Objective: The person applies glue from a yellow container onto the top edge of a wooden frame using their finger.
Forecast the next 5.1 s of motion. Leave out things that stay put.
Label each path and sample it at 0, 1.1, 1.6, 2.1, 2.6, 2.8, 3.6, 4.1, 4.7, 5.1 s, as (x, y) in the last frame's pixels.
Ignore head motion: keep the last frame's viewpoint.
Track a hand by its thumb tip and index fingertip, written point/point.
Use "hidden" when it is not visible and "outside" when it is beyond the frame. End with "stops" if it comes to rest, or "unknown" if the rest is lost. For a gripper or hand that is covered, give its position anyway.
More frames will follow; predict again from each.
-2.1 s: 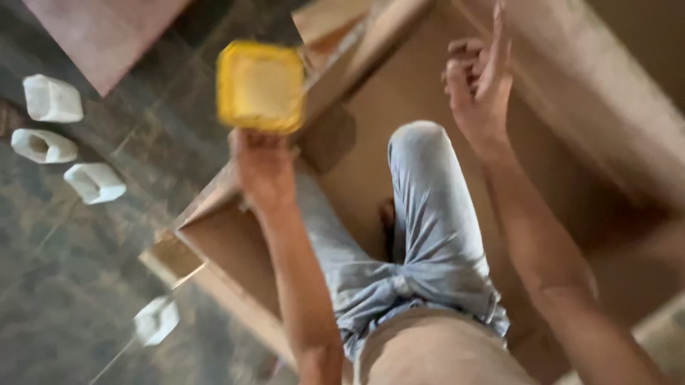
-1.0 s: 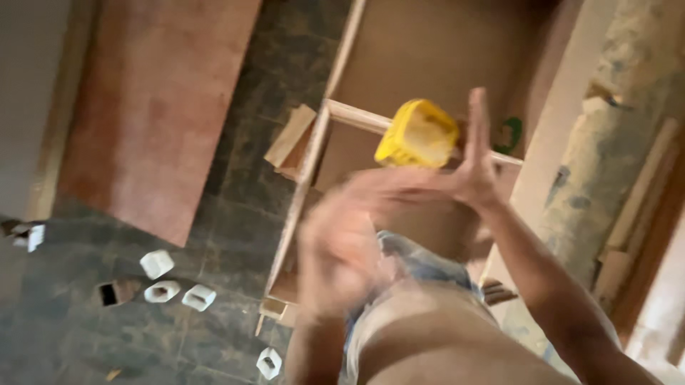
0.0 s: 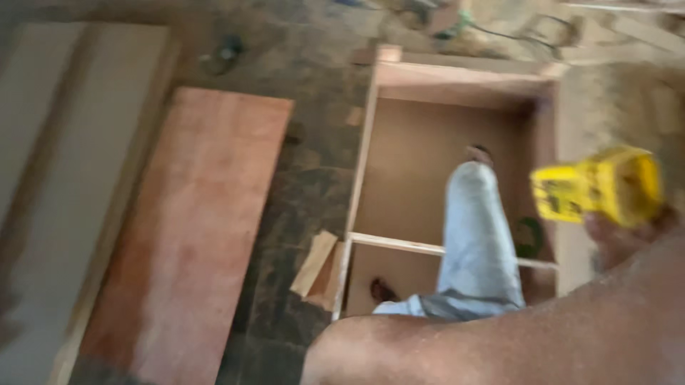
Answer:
yellow plastic glue tub: (597, 188) (554, 10) outside outside outside (515, 26) (468, 55) (472, 53) (487, 63) (476, 65)
right hand: (564, 221)/(659, 195) (542, 44)/outside (540, 20)/outside outside (533, 6)/outside (506, 43)/(539, 12) (458, 81)/(469, 56) (477, 71)/(477, 59) (514, 95)/(518, 88) (518, 97)/(537, 93)

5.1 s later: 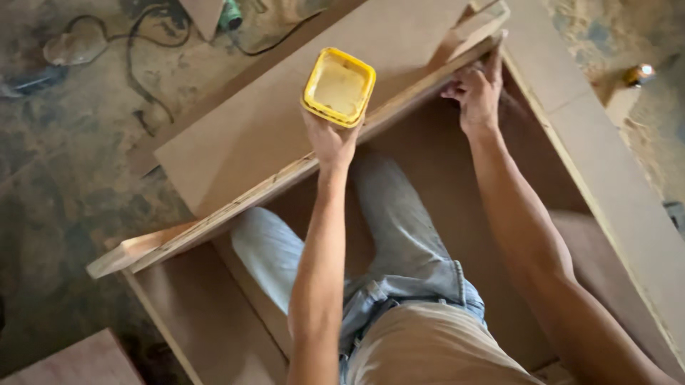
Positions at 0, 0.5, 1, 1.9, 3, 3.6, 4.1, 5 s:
yellow plastic glue tub: (338, 88) (334, 88) (333, 86) (366, 100) (339, 99) (339, 96) (328, 135) (171, 256)
left hand: (364, 109)/(315, 86) (359, 108)/(312, 86) (359, 106)/(310, 85) (384, 126)/(329, 88) (367, 117)/(315, 96) (366, 116)/(313, 96) (350, 151)/(292, 133) (219, 251)/(134, 284)
right hand: (466, 78)/(497, 37) (449, 84)/(494, 48) (437, 112)/(463, 59) (395, 157)/(376, 120) (448, 101)/(483, 52) (447, 118)/(452, 66) (396, 160)/(385, 118) (224, 290)/(185, 242)

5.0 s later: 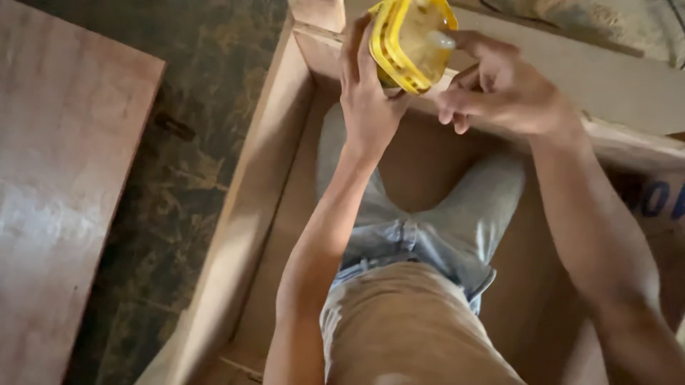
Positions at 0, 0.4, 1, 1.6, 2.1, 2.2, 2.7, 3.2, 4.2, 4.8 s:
yellow plastic glue tub: (412, 41) (343, 15) (254, 54) (257, 55) (259, 58) (258, 57) (256, 60) (256, 61) (284, 50) (401, 93)
left hand: (423, 84)/(378, 25) (365, 53)/(303, 8) (283, 68)/(229, 57) (287, 73)/(235, 61) (287, 73)/(235, 62) (285, 71)/(234, 61) (284, 75)/(233, 67) (285, 77)/(233, 68) (309, 81)/(251, 41) (404, 131)/(387, 86)
right hand: (441, 106)/(436, 44) (405, 65)/(387, 32) (332, 61)/(310, 23) (323, 53)/(296, 22) (341, 56)/(317, 29) (347, 57)/(322, 31) (368, 70)/(344, 46) (374, 74)/(351, 45) (368, 79)/(360, 45) (373, 175)/(404, 131)

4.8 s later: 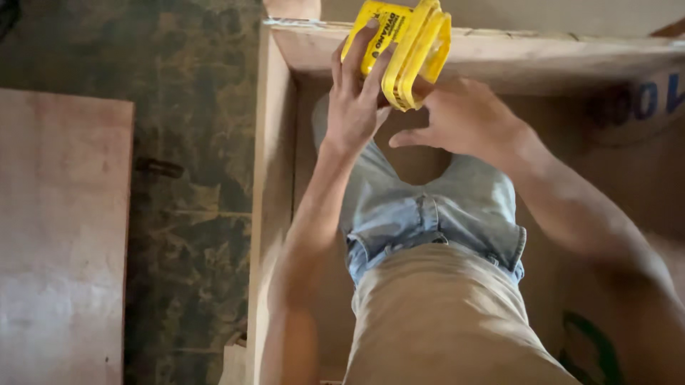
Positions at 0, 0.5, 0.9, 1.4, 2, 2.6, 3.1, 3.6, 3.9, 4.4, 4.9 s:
yellow plastic glue tub: (400, 51) (502, 28) (520, 38) (507, 37) (539, 31) (540, 25) (539, 27) (539, 26) (546, 25) (547, 19) (534, 11)
left hand: (409, 92)/(389, 46) (509, 68)/(469, 10) (535, 76)/(495, 27) (522, 75)/(482, 29) (552, 68)/(510, 18) (555, 60)/(514, 16) (553, 60)/(512, 14) (554, 61)/(513, 16) (561, 59)/(517, 12) (563, 53)/(520, 7) (549, 46)/outside
right hand: (395, 142)/(411, 90) (544, 111)/(547, 68) (597, 83)/(648, 61) (552, 95)/(608, 72) (571, 91)/(585, 62) (622, 87)/(661, 44) (636, 88)/(667, 53) (621, 86)/(653, 41) (601, 104)/(643, 54) (575, 90)/(617, 41) (582, 91)/(631, 46)

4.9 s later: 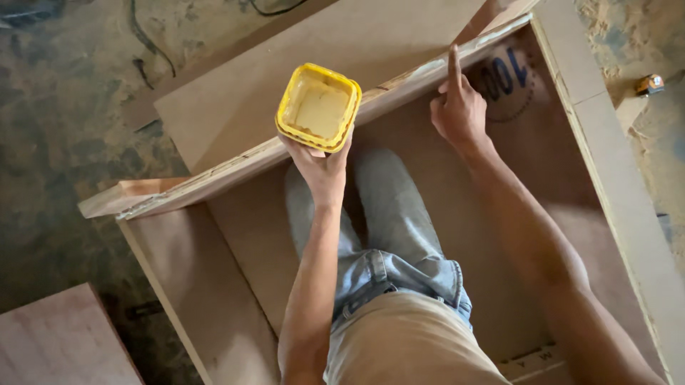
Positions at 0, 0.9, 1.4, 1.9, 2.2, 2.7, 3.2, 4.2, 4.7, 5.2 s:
yellow plastic glue tub: (319, 107) (297, 119) (286, 123) (288, 121) (295, 120) (265, 139) (234, 148) (236, 141) (213, 163) (216, 168)
left hand: (350, 128)/(290, 107) (329, 139)/(269, 121) (320, 142)/(258, 126) (322, 142)/(262, 124) (330, 141)/(268, 122) (289, 163)/(239, 142) (272, 176)/(186, 155) (273, 160)/(242, 149) (251, 185)/(187, 170) (253, 190)/(187, 176)
right hand: (433, 102)/(444, 54) (397, 115)/(398, 69) (375, 137)/(369, 90) (417, 102)/(443, 53) (377, 144)/(362, 104) (310, 204)/(292, 150) (285, 206)/(260, 150) (360, 120)/(388, 79) (346, 147)/(367, 104) (342, 153)/(341, 123)

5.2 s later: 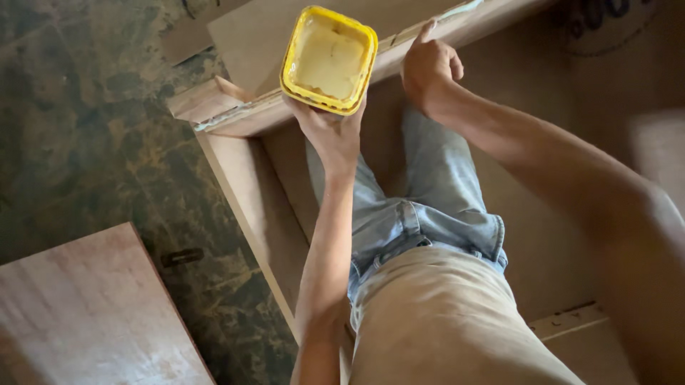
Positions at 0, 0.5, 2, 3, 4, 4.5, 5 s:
yellow plastic glue tub: (329, 60) (348, 51) (333, 61) (313, 66) (289, 75) (315, 58) (323, 74)
left hand: (364, 90)/(295, 68) (379, 80)/(320, 54) (367, 85)/(304, 61) (349, 92)/(284, 72) (323, 102)/(258, 79) (351, 90)/(284, 64) (361, 97)/(306, 80)
right hand: (429, 77)/(431, 43) (471, 51)/outside (414, 92)/(424, 33) (412, 79)/(433, 18) (392, 80)/(411, 22) (436, 63)/(432, 14) (430, 71)/(450, 11)

